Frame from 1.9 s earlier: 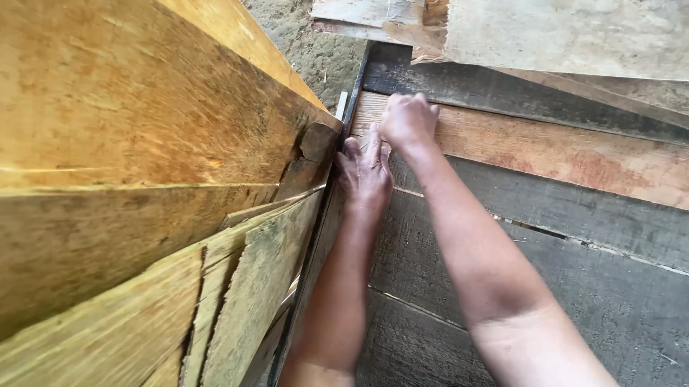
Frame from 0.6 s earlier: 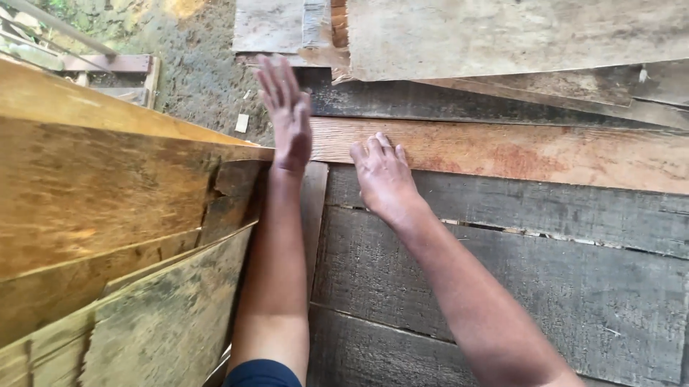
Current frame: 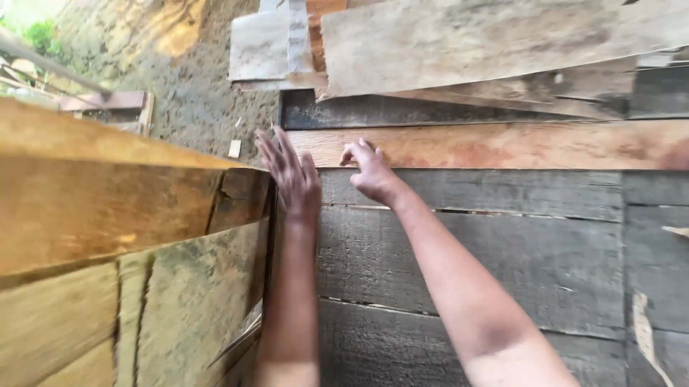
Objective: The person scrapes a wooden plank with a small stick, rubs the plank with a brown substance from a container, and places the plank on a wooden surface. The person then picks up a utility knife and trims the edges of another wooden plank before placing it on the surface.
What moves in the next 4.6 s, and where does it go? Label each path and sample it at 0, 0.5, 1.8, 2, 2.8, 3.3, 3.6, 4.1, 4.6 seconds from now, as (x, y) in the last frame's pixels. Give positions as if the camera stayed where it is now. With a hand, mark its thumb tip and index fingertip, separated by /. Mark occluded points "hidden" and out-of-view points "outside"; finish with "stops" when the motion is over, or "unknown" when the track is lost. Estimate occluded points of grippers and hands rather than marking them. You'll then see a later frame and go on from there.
short piece of brown perforated tape: hidden (404, 257) outside outside outside outside outside outside hidden
long strip of brown perforated tape: hidden (665, 371) (665, 371) (665, 371) (665, 371) (665, 371) (665, 371) outside outside
left hand: (306, 150)/(280, 124) (351, 310)/(357, 292) outside outside outside outside outside (688, 350)/(671, 321) outside
right hand: (357, 178)/(344, 164) (429, 272)/(406, 243) outside outside outside outside outside outside unknown

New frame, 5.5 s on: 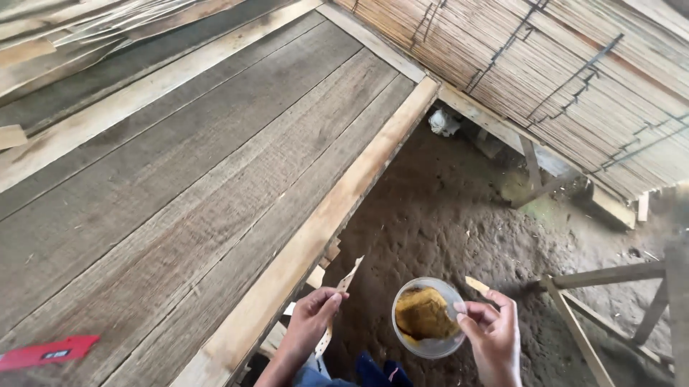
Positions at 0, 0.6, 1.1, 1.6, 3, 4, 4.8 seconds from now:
clear plastic tub with yellow-brown sponge: (428, 317) (451, 162) (468, 86) (423, 68) (399, 64) stops
short piece of brown perforated tape: (477, 285) (475, 142) (479, 73) (432, 58) (426, 77) stops
long strip of brown perforated tape: (341, 290) (404, 170) (430, 99) (397, 82) (368, 91) stops
left hand: (340, 296)/(348, 303) (407, 169)/(412, 171) (438, 98)/(438, 94) (402, 79)/(400, 70) (437, 81)/(431, 73) stops
right hand: (460, 315)/(484, 292) (470, 159)/(481, 146) (480, 84)/(486, 74) (431, 62)/(434, 58) (429, 76)/(427, 76) (428, 67)/(429, 55) (422, 74)/(423, 70)

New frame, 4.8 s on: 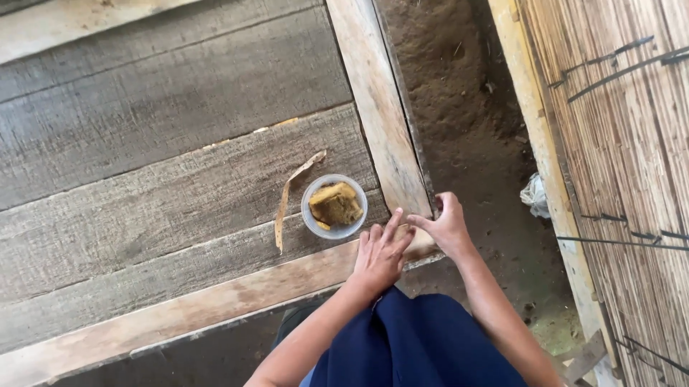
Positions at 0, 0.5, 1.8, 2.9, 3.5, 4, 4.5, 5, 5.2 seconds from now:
long strip of brown perforated tape: (285, 192) (285, 192) (323, 209) (328, 214) (297, 235) (375, 282) (414, 254) (409, 225) (409, 223)
left hand: (402, 257)/(413, 231) (381, 276)/(397, 271) (314, 221)/(308, 220) (309, 217)/(307, 215) (271, 250)/(261, 255) (345, 288)/(352, 287) (406, 252)/(404, 252) (399, 220)/(389, 224) (399, 217)/(390, 220)
right hand: (408, 217)/(437, 199) (425, 216)/(449, 186) (325, 243)/(304, 218) (342, 233)/(318, 210) (326, 226)/(320, 213) (391, 283)/(383, 286) (420, 261)/(420, 259) (421, 229)/(425, 228) (421, 226)/(426, 227)

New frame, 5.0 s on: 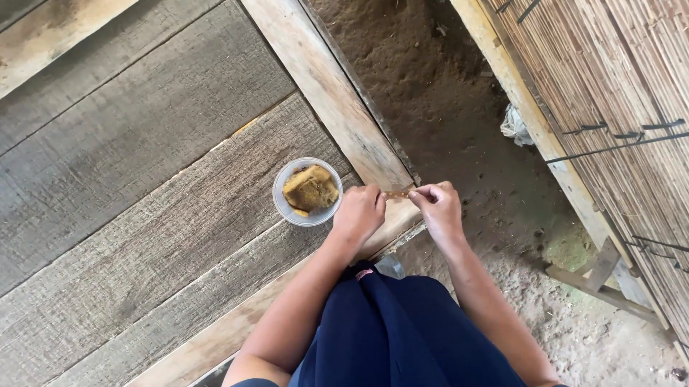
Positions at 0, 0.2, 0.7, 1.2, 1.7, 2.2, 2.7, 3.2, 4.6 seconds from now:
long strip of brown perforated tape: (397, 195) (397, 192) (396, 191) (384, 187) (359, 212) (335, 236) hidden hidden (304, 191)
left hand: (384, 194)/(376, 201) (383, 191)/(375, 197) (382, 189)/(374, 196) (382, 187)/(374, 195) (374, 201)/(371, 206) (386, 231)/(386, 229) (386, 221)/(384, 216) (391, 214)/(386, 213) (299, 217)/(298, 207)
right hand: (409, 197)/(412, 194) (408, 193)/(414, 192) (409, 193)/(425, 195) (394, 152)/(391, 145) (381, 138)/(382, 129) (382, 137)/(382, 130) (396, 170)/(411, 144) (409, 192)/(422, 161) (300, 128)/(301, 118)

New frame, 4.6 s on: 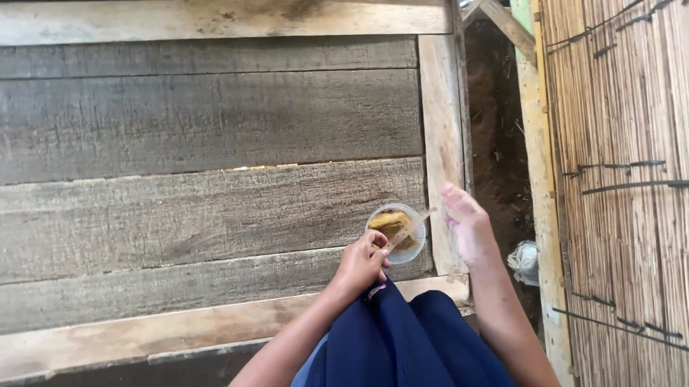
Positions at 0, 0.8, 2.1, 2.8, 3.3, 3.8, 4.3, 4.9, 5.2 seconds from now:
long strip of brown perforated tape: (402, 235) (392, 243) (475, 103) (444, 19) (446, 31) (441, 40) (445, 33) (450, 25) (459, 13)
left hand: (387, 254)/(388, 244) (389, 256)/(389, 252) (447, 143)/(439, 132) (424, 68)/(423, 48) (429, 50)/(441, 26) (432, 54)/(445, 36) (433, 57)/(442, 41) (449, 19)/(446, 20) (460, 23)/(442, 4)
right hand: (446, 193)/(442, 185) (392, 231)/(413, 214) (484, 96)/(481, 92) (450, 27)/(445, 34) (445, 29)/(442, 38) (444, 41)/(444, 51) (463, 18)/(461, 20) (448, 28)/(451, 24) (455, 15)/(458, 19)

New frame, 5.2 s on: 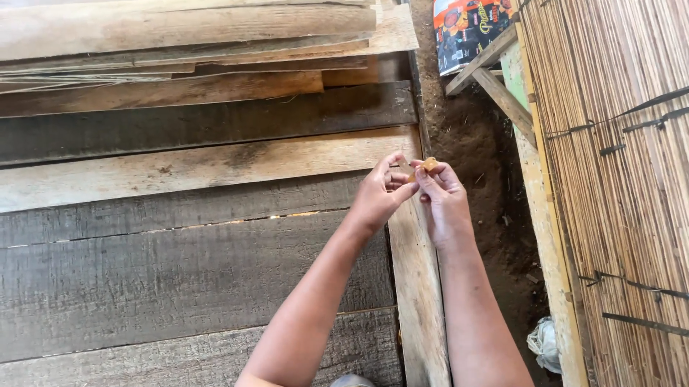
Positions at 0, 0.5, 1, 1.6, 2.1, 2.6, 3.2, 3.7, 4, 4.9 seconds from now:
long strip of brown perforated tape: (422, 168) (405, 169) (404, 163) (403, 162) (407, 164) (404, 163) hidden hidden hidden (332, 246)
left hand: (421, 186)/(403, 155) (396, 180)/(393, 173) (396, 181)/(392, 179) (404, 173)/(394, 179) (400, 174)/(393, 175) (399, 197)/(401, 187) (390, 198)/(370, 167) (390, 195)/(372, 164) (391, 196)/(371, 165) (327, 258)/(327, 223)
right hand: (418, 168)/(423, 171) (413, 160)/(417, 158) (407, 161)/(423, 160) (404, 164)/(413, 158) (398, 175)/(413, 163) (403, 177)/(415, 163) (392, 88)/(408, 56) (378, 93)/(385, 62) (381, 98)/(393, 69) (411, 275)/(404, 262)

